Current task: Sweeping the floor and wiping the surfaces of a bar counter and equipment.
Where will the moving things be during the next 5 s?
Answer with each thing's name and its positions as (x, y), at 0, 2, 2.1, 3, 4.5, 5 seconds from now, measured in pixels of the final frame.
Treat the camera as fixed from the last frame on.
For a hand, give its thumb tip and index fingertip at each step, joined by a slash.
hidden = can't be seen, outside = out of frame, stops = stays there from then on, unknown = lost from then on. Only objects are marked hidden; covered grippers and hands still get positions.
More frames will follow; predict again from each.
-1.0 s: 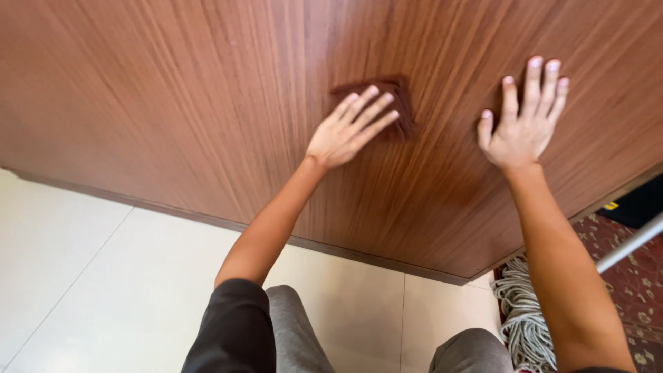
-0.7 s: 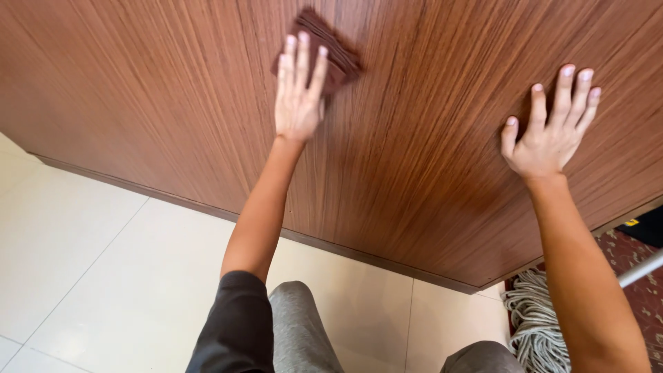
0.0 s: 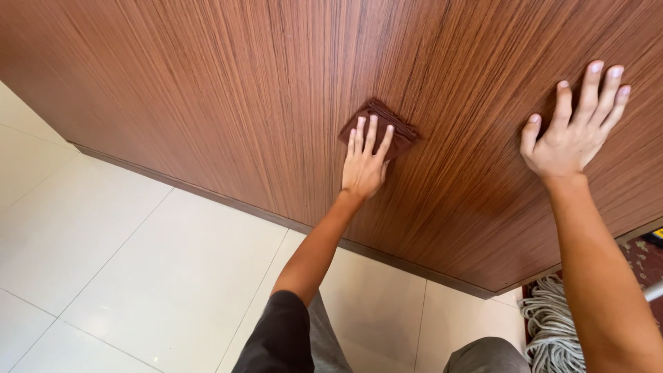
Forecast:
brown cleaning cloth: (381, 128) hidden hidden (364, 122) hidden hidden
right hand: (541, 118)/(565, 83) (532, 116)/(558, 83) (533, 116)/(558, 84) (522, 121)/(541, 91) (473, 95)/(499, 62) (484, 100)/(509, 71)

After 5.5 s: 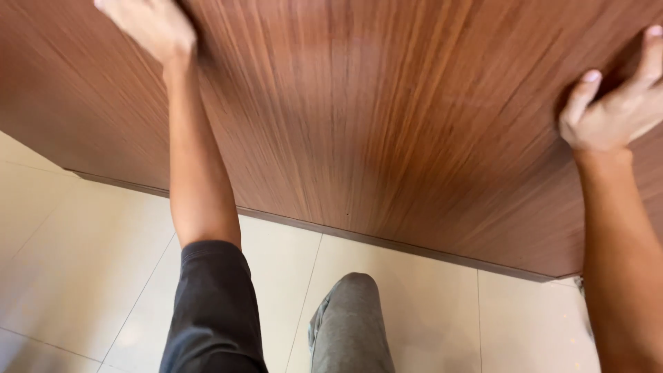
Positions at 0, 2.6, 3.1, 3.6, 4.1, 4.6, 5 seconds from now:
brown cleaning cloth: hidden (316, 130) (389, 22) (530, 80) outside outside (563, 4)
right hand: (593, 87)/(654, 39) (590, 91)/(609, 66) (599, 109)/(630, 73) (627, 118)/outside (623, 122)/(660, 85) (662, 95)/outside (508, 81)/(556, 7)

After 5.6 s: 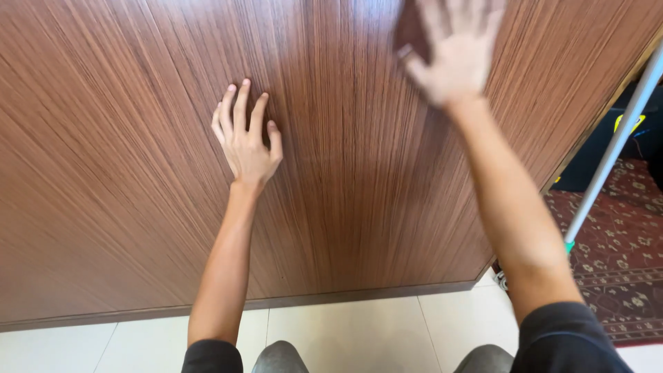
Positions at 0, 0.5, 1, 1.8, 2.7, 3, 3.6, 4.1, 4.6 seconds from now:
brown cleaning cloth: (416, 31) (423, 83) (450, 123) (520, 202) (424, 107) (526, 68) (652, 2) outside outside
left hand: (270, 122)/(265, 96) (282, 130)/(269, 99) (280, 128)/(266, 97) (278, 128)/(266, 98) (284, 127)/(270, 97) (283, 130)/(268, 101) (290, 123)/(276, 99) (313, 66)/(299, 43) outside
right hand: (400, 53)/(425, 1) (387, 106)/(419, 70) (423, 151)/(437, 113) (532, 186)/(550, 188) (403, 135)/(410, 96) (498, 96)/(519, 52) outside outside outside

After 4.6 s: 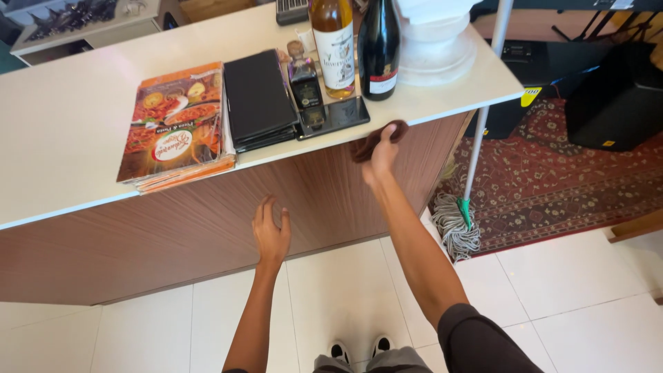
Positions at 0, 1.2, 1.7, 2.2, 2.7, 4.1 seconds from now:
brown cleaning cloth: (375, 141) (402, 113) (475, 89) (506, 79) (432, 113) (518, 77)
left hand: (284, 209)/(276, 196) (302, 216)/(303, 205) (372, 182)/(371, 174) (409, 157)/(409, 148) (413, 123)/(414, 110) (517, 95)/(515, 83)
right hand: (393, 124)/(379, 123) (398, 138)/(399, 100) (457, 118)/(464, 83) (484, 101)/(494, 70) (427, 143)/(421, 106) (517, 96)/(519, 67)

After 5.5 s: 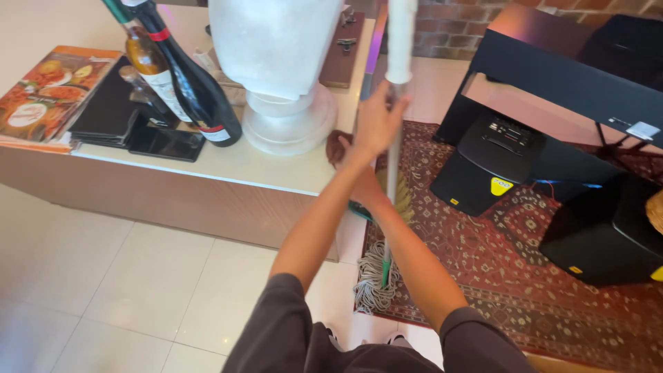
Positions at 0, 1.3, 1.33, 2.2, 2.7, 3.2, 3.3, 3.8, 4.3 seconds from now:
brown cleaning cloth: (338, 148) (362, 105) (361, 109) (337, 182) (350, 192) (364, 190) (376, 186) (487, 198) (594, 203)
string mop with green clamp: (394, 166) (399, 164) (396, 165) (361, 158) stops
left hand: (409, 96)/(395, 84) (413, 113)/(398, 96) (411, 111)/(396, 93) (358, 112)/(349, 105) (353, 119)/(346, 112) (349, 131)/(340, 120) (353, 140)/(347, 129) (468, 190)/(464, 176) (571, 204)/(569, 191)
right hand: (335, 160)/(340, 139) (352, 115)/(369, 97) (351, 118)/(368, 100) (332, 199)/(343, 167) (347, 208)/(348, 177) (360, 203)/(365, 172) (372, 204)/(376, 170) (490, 223)/(484, 184) (587, 225)/(594, 188)

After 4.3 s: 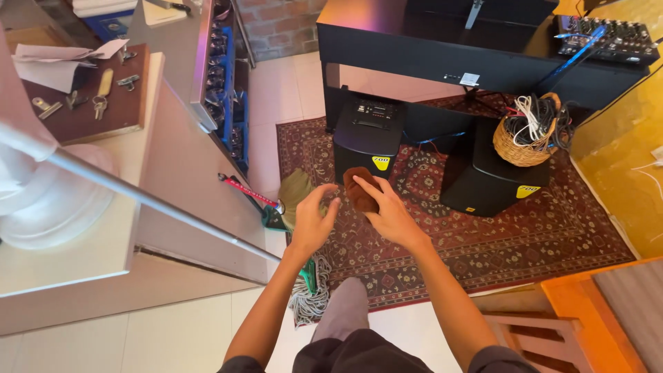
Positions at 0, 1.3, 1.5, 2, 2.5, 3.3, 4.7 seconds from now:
brown cleaning cloth: (360, 190) (272, 48) (261, 41) (253, 20) (245, 17) (239, 15) (262, 23)
left hand: (337, 200)/(334, 187) (191, 29)/(185, 22) (163, 35)/(157, 30) (157, 60)/(151, 61) (165, 60)/(152, 62) (146, 65)/(149, 63) (249, 28)/(245, 19)
right hand: (363, 211)/(354, 177) (282, 63)/(265, 38) (272, 55)/(253, 32) (263, 32)/(245, 12) (255, 29)/(238, 10) (249, 27)/(233, 8) (268, 36)/(257, 10)

